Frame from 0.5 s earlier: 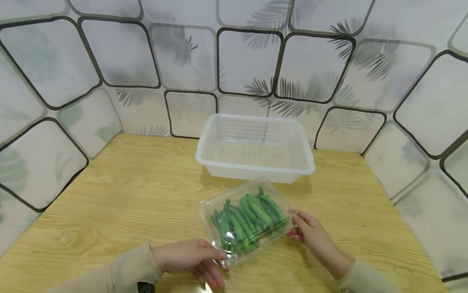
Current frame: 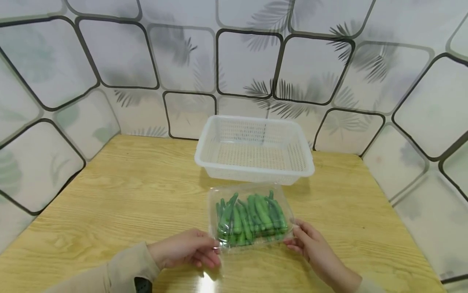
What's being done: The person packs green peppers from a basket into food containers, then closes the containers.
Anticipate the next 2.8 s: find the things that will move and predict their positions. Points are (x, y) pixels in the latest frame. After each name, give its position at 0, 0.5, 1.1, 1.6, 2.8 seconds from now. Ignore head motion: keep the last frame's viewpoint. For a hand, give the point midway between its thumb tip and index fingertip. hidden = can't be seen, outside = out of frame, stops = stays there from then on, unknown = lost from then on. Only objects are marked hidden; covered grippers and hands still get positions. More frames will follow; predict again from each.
left hand: (219, 249) (216, 237) (216, 232) (215, 232) (206, 205)
right hand: (290, 223) (291, 228) (285, 242) (285, 241) unknown

